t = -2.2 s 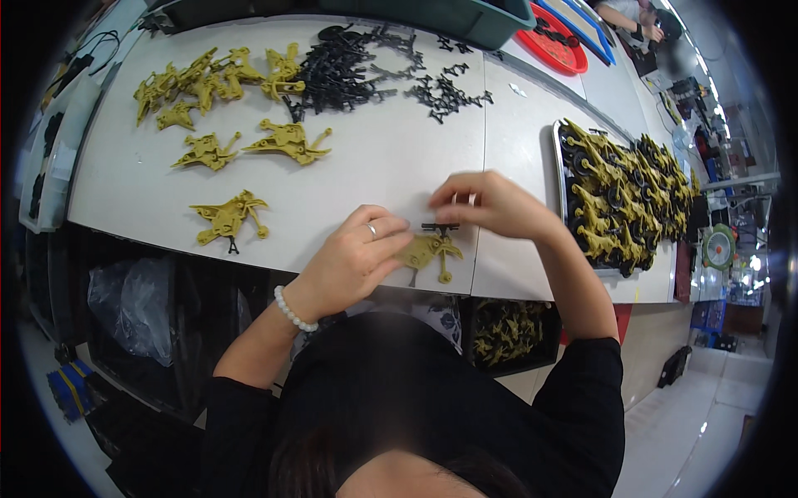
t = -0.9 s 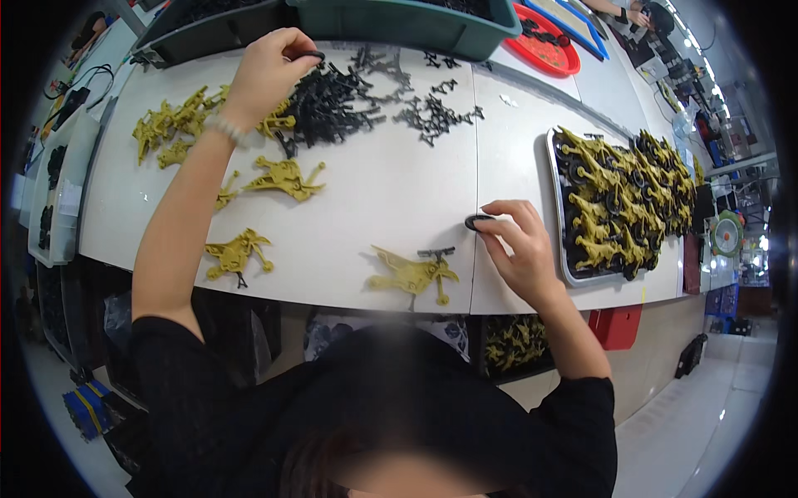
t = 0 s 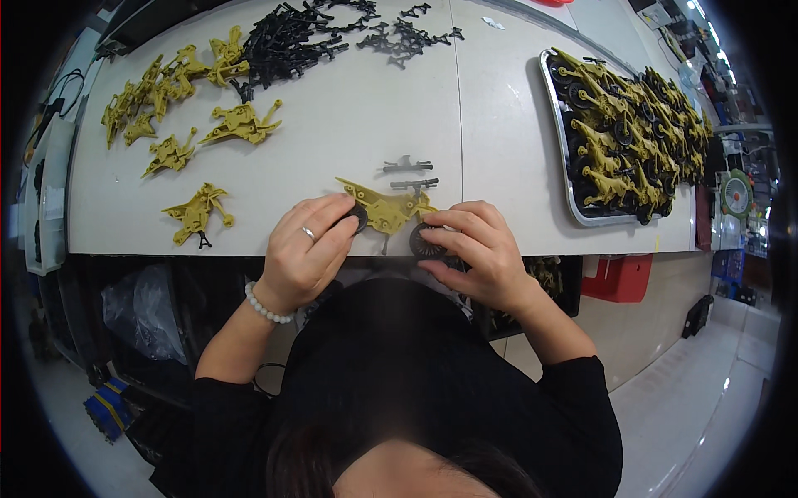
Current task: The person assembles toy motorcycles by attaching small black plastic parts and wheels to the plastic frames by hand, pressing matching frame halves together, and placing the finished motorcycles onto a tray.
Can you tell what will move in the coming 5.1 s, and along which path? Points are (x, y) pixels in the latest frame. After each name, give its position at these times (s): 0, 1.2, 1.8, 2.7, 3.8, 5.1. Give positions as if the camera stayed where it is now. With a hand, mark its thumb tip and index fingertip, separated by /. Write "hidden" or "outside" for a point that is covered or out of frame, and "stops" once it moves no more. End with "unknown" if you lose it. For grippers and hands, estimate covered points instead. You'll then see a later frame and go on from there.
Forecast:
yellow motorcycle frame half with kickstand: (388, 209) (388, 209) (388, 209) (390, 205) (371, 208) (383, 218)
yellow motorcycle frame half: (242, 123) (242, 123) (242, 123) (242, 123) (386, 179) (381, 207)
black spoked toy wheel: (429, 240) (431, 226) (432, 220) (422, 226) stops
black spoked toy wheel: (353, 219) (350, 219) (353, 219) hidden (334, 230) (343, 230)
black toy handlebar: (414, 184) (414, 184) (414, 184) (414, 184) hidden (399, 173)
black toy handlebar: (408, 166) (408, 166) (408, 166) (397, 168) (352, 74) (352, 74)
left hand: (347, 232)/(349, 218) (353, 240)/(346, 223) (356, 243)/(348, 229) (372, 231)/(376, 206) (364, 243)/(343, 197) (363, 230)/(363, 199)
right hand: (430, 263)/(429, 235) (439, 247)/(434, 219) (442, 241)/(440, 218) (419, 151)/(413, 140) (432, 159)/(405, 142) (407, 205)/(427, 178)

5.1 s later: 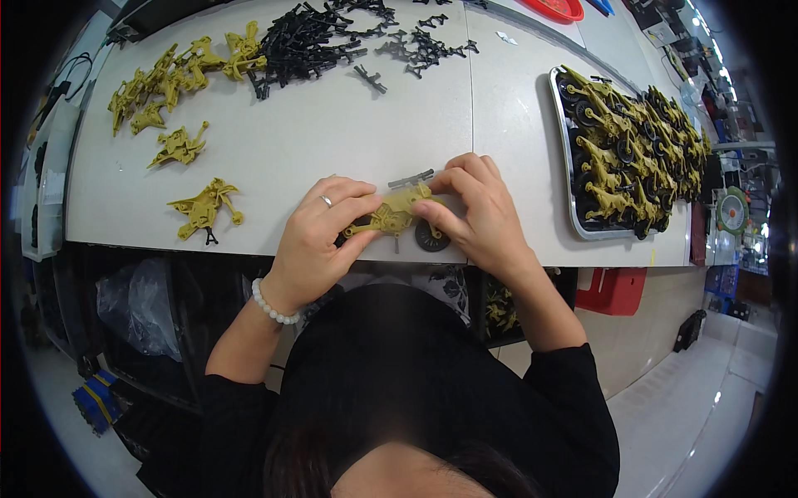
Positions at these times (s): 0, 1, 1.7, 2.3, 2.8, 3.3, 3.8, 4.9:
yellow motorcycle frame half with kickstand: (394, 223) (395, 230) (402, 229) (390, 211) (394, 205) (624, 155) hidden hidden
yellow motorcycle frame half: (393, 212) (395, 223) (400, 223) (382, 203) (385, 198) (625, 150) hidden hidden
black spoked toy wheel: (431, 234) (456, 219) (462, 215) (449, 186) (452, 196) hidden hidden hidden
black spoked toy wheel: (353, 233) hidden hidden (388, 239) (385, 241) hidden hidden hidden
black toy handlebar: (411, 179) (444, 202) (427, 192) (356, 167) (362, 169) hidden hidden hidden
yellow motorcycle frame half with kickstand: (203, 208) (203, 208) (203, 208) (203, 208) (203, 208) (203, 208) (203, 208) (332, 215)
yellow motorcycle frame half: (178, 147) (178, 147) (178, 147) (178, 147) (178, 147) (178, 147) (178, 147) (235, 139)
left hand: (373, 234)/(375, 203) (392, 244)/(386, 211) (397, 247)/(393, 222) (378, 219)/(383, 198) (387, 224)/(391, 208) (458, 240)/(456, 182) (384, 220)/(389, 192) (307, 240)/(309, 212)
right hand: (417, 211)/(437, 186) (422, 228)/(421, 200) (421, 220)/(429, 213) (412, 236)/(412, 196) (444, 228)/(448, 175) (649, 166)/(650, 150) (663, 149)/(670, 144) (283, 152)/(263, 143)

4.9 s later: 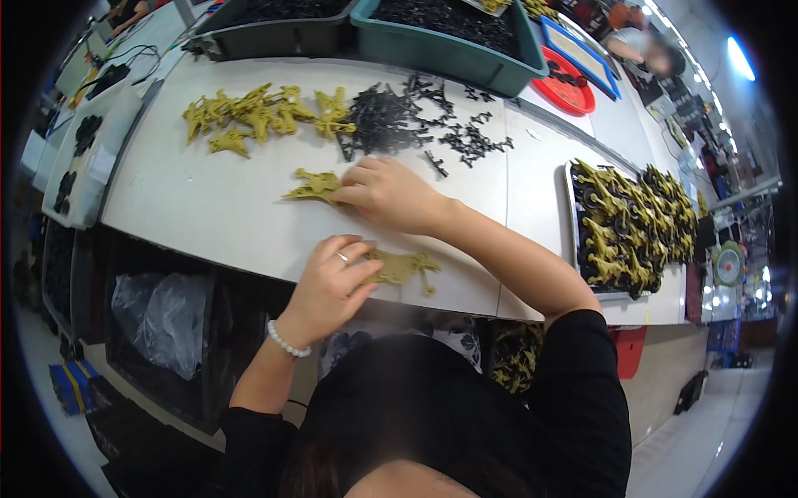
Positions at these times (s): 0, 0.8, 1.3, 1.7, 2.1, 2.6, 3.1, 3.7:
black toy handlebar: (435, 163) (448, 158) (476, 260) (476, 262) (473, 257) (477, 244) (479, 262) (479, 262)
yellow motorcycle frame half with kickstand: (397, 268) (457, 275) (457, 278) (457, 279) (458, 276) (456, 270) (457, 279) (457, 279)
yellow motorcycle frame half: (319, 188) (429, 196) stops
left hand: (369, 286)/(376, 263) (431, 290)/(439, 256) (430, 292)/(440, 263) (430, 289)/(441, 265) (430, 284)/(442, 261) (427, 260)/(431, 237) (332, 148)/(323, 102) (218, 143)/(204, 113)
right hand: (356, 209)/(341, 198) (451, 167)/(452, 160) (485, 258)/(478, 257) (479, 260)/(477, 256) (476, 264)/(471, 250) (492, 222)/(481, 215) (493, 206)/(485, 199) (323, 149)/(306, 120)

